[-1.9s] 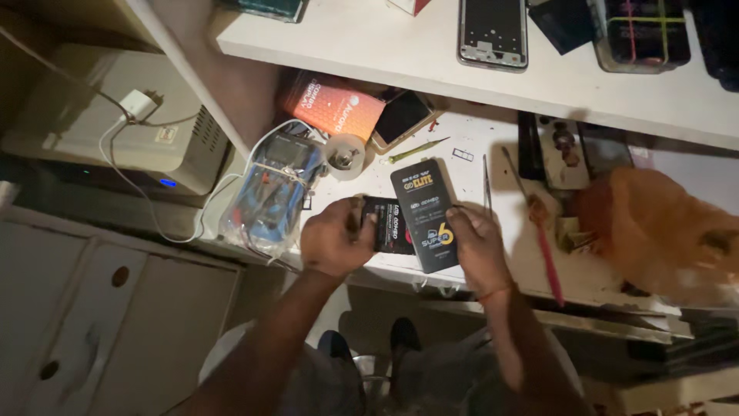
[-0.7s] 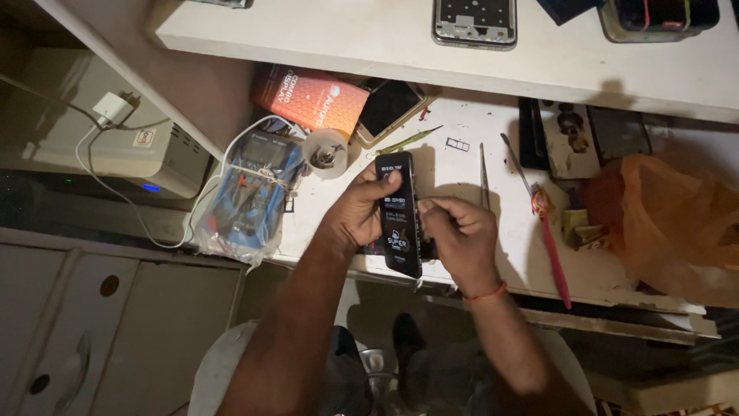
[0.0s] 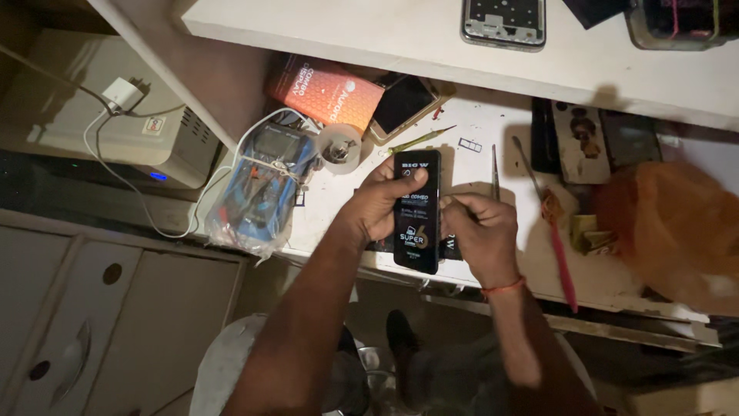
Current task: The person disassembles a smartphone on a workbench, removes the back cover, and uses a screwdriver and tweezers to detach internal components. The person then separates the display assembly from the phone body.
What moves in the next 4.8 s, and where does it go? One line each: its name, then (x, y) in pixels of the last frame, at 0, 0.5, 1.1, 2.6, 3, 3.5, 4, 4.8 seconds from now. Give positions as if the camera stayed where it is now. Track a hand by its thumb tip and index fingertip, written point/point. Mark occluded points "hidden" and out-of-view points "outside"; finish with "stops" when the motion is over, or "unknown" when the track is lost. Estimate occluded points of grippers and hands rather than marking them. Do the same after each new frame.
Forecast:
smartphone with open back: (417, 210) (421, 214) (426, 210) (430, 205) (434, 206) (443, 207) (439, 206) (435, 202)
left hand: (424, 174)/(429, 159) (427, 179)/(430, 166) (407, 159)/(434, 162) (402, 151)/(441, 155) (406, 153)/(445, 155) (418, 157)/(453, 158) (411, 153)/(450, 156) (405, 146)/(445, 148)
right hand: (446, 203)/(438, 205) (459, 207)/(449, 204) (463, 205)/(451, 201) (437, 243)/(439, 185) (425, 203)/(438, 196) (453, 200)/(450, 196) (445, 210)/(448, 188) (447, 217)/(460, 166)

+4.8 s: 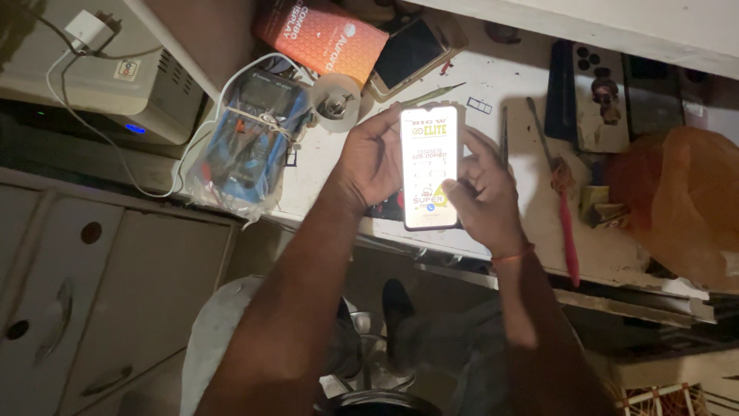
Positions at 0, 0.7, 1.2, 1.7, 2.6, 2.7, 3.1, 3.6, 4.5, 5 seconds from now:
smartphone with open back: (430, 168) (426, 163) (425, 162) (422, 162) (420, 162) (422, 163) (462, 146) (428, 149) (411, 189) (414, 188)
black printed packaging card: (395, 208) (395, 208) (395, 208) (395, 208) (395, 208) (395, 208) (395, 208) (407, 190) (455, 218) (455, 218)
left hand: (399, 104)/(442, 107) (393, 97)/(441, 103) (392, 97)/(442, 104) (389, 99)/(436, 103) (386, 100)/(430, 100) (389, 100)/(433, 101) (390, 82)/(444, 103) (382, 203)/(378, 177) (392, 202)/(364, 154) (391, 201)/(366, 156)
right hand: (443, 184)/(458, 128) (440, 192)/(465, 119) (450, 208)/(455, 126) (433, 201)/(447, 127) (437, 178)/(436, 149) (441, 178)/(437, 156) (481, 165)/(464, 139) (451, 163)/(450, 135) (422, 218)/(419, 198) (423, 228)/(426, 213)

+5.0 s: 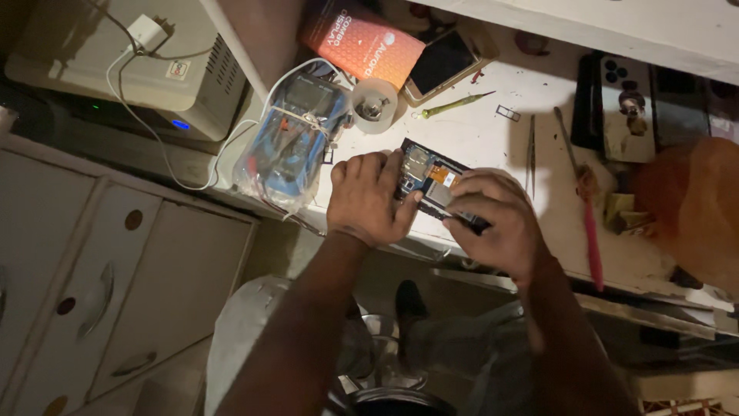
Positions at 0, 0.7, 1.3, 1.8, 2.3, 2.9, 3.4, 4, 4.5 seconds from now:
left hand: (416, 197)/(396, 151) (418, 198)/(397, 151) (417, 203)/(396, 157) (412, 204)/(392, 159) (402, 198)/(384, 151) (400, 197)/(383, 150) (404, 196)/(385, 146) stops
right hand: (447, 225)/(452, 211) (449, 172)/(438, 166) (452, 174)/(430, 164) (442, 165)/(423, 166) (434, 162)/(418, 161) (447, 169)/(427, 149) (501, 198)/(491, 182) (506, 210)/(499, 195) (471, 183)/(457, 171)

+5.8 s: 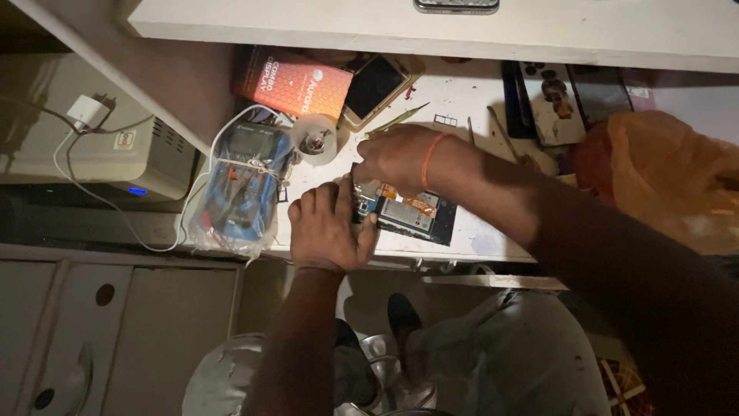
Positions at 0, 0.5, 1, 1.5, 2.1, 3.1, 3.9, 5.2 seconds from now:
green precision screwdriver: (398, 119) (398, 119) (398, 119) (398, 119) (398, 119) (398, 119) (398, 119) (507, 179)
orange plastic bag: (674, 179) (674, 179) (674, 179) (674, 179) (674, 179) (716, 186) (715, 179) (695, 185)
right hand: (398, 182)/(367, 184) (397, 181)/(366, 183) (398, 181)/(369, 183) (403, 187)/(382, 192) (406, 182)/(367, 177) (587, 171)/(584, 168) (572, 153)/(572, 160) (493, 187)/(499, 177)

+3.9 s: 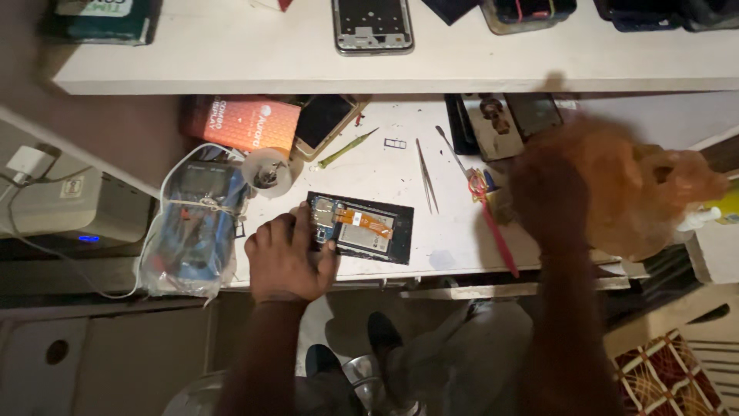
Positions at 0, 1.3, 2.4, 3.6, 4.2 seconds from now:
green precision screwdriver: (346, 148) (450, 197) (440, 197) (419, 200) (410, 211)
orange plastic bag: (624, 185) (603, 190) stops
right hand: (511, 166)/(513, 172) (441, 205)/(446, 195) (428, 213)/(441, 193) (409, 224)/(427, 170) (401, 222)/(411, 189)

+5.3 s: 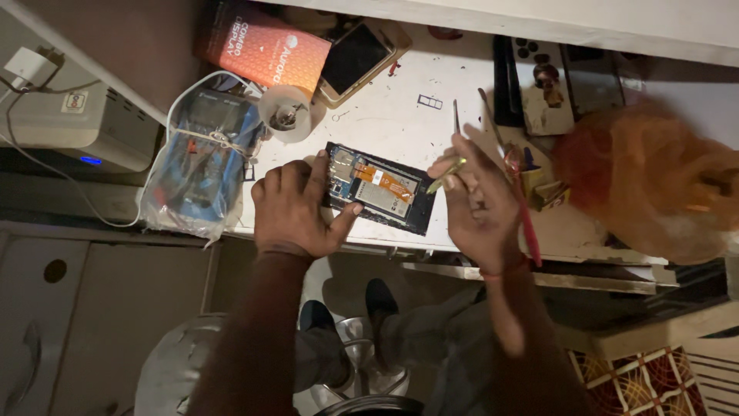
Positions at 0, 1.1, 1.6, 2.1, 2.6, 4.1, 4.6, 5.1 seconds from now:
green precision screwdriver: (446, 176) (449, 173) (451, 172) (449, 172) (454, 168) (420, 157) (416, 155) hidden
right hand: (446, 175)/(457, 133) (443, 175)/(451, 160) (443, 176)/(448, 164) (438, 179)/(447, 162) (442, 183)/(471, 133) (430, 207)/(424, 201) (424, 205)/(413, 197) (398, 199)/(388, 187)

